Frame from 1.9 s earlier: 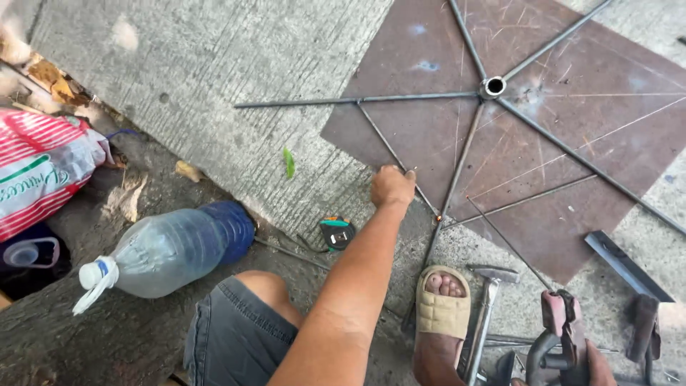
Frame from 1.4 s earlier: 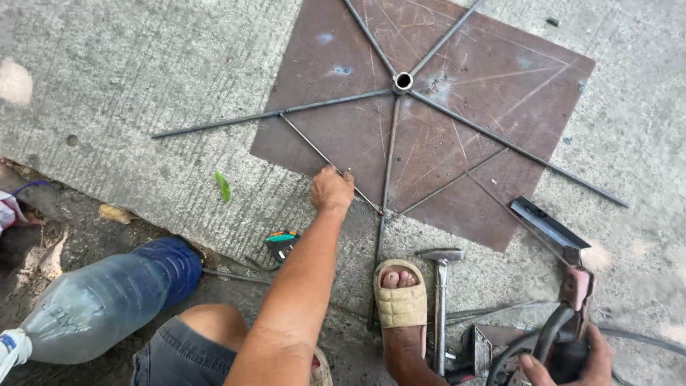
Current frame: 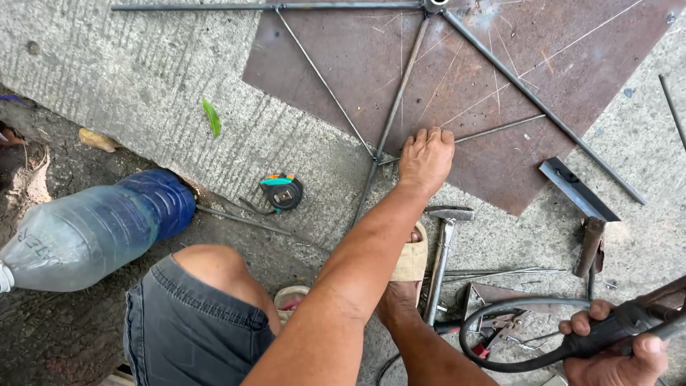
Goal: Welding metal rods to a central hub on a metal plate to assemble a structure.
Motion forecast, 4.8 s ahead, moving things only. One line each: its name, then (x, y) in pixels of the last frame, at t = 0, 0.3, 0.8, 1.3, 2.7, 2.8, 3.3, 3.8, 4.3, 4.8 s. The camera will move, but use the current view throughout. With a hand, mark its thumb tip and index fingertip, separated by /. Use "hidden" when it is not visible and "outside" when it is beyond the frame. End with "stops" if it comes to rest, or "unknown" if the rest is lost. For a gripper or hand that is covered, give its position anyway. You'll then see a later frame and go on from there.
welding electrode holder with electrode: (627, 320) (646, 329) (651, 320) (636, 311) (621, 310) (623, 312) (627, 302) (621, 300) (623, 299) (622, 293)
left hand: (439, 152)/(440, 147) (450, 144)/(448, 143) (447, 146)/(447, 136) (446, 146)/(447, 137) (438, 153)/(441, 140) stops
right hand: (650, 338)/(629, 303) (634, 349)/(647, 316) (578, 338)/(654, 334) (563, 328)/(642, 327) (549, 325)/(629, 324) (549, 325)/(630, 325) (549, 322)/(631, 324) (544, 313)/(633, 314) (547, 312)/(638, 316) (546, 308)/(637, 311)

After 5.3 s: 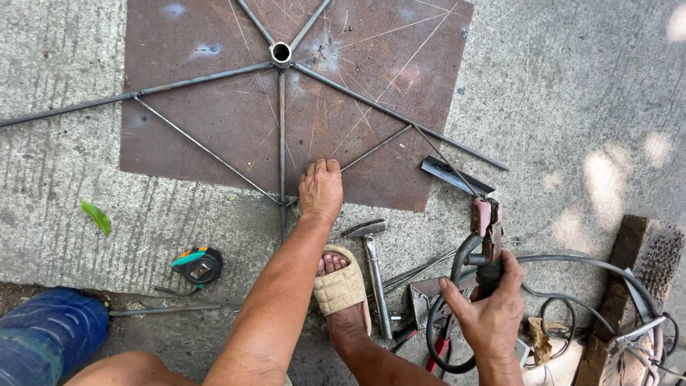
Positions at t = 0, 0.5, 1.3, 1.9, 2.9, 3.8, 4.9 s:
right hand: (444, 282)/(504, 252) (444, 276)/(501, 247) (445, 273)/(501, 244) (451, 272)/(505, 244) (442, 278)/(502, 244) (443, 276)/(505, 236) (453, 276)/(507, 237)

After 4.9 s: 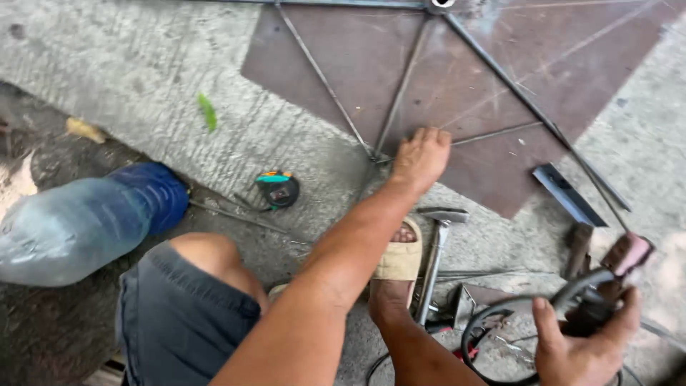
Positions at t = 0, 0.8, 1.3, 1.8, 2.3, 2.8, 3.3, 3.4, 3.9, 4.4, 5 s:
welding electrode holder with electrode: (608, 284) (614, 286) (597, 292) (595, 286) (590, 280) (611, 278) (607, 280) (603, 287) (601, 291) (595, 293) (593, 277)
right hand: (541, 299)/(638, 288) (546, 301)/(644, 291) (526, 305)/(630, 298) (524, 299)/(625, 293) (523, 292)/(624, 284) (538, 301)/(639, 290) (537, 300)/(635, 290) (531, 304)/(628, 290) (528, 302)/(632, 298) (528, 309)/(624, 301) (529, 298)/(621, 287)

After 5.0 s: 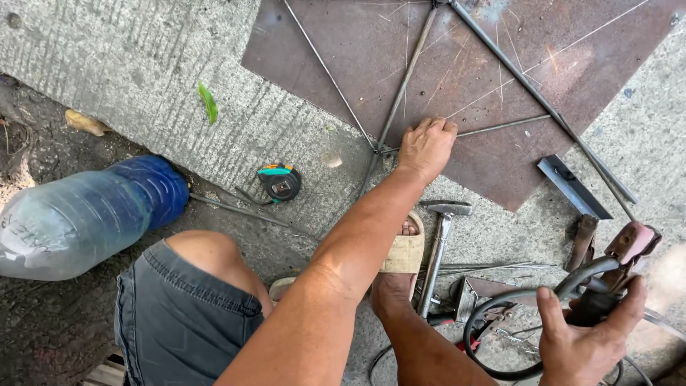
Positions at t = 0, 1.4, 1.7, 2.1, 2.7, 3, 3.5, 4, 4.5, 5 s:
welding electrode holder with electrode: (613, 273) (605, 286) (609, 286) (599, 281) (596, 276) (588, 276) (597, 269) (601, 273) (626, 285) (622, 278)
left hand: (441, 145)/(445, 136) (437, 145)/(442, 140) (437, 145)/(444, 139) (436, 146)/(442, 141) (432, 148)/(438, 137) (424, 149)/(430, 141) (428, 145)/(432, 141) (432, 151)/(429, 152) (446, 147)/(450, 138) (444, 145)/(447, 138)
right hand: (546, 294)/(643, 284) (531, 296)/(633, 291) (535, 298)/(638, 294) (532, 294)/(630, 288) (532, 294)/(625, 284) (521, 290)/(619, 282) (531, 286)/(628, 279) (535, 288)/(630, 277) (553, 298)/(656, 292) (548, 299)/(649, 285)

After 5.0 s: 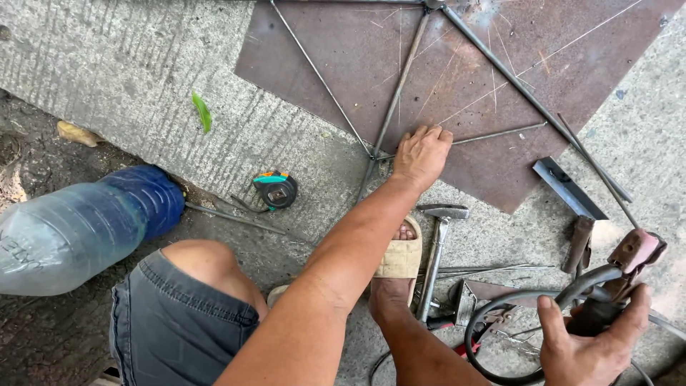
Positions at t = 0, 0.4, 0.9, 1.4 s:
welding electrode holder with electrode: (618, 281) (613, 295) (596, 280) (595, 279)
right hand: (546, 302)/(645, 288) (543, 305)/(645, 301) (527, 294)/(627, 285) (527, 295)/(625, 284)

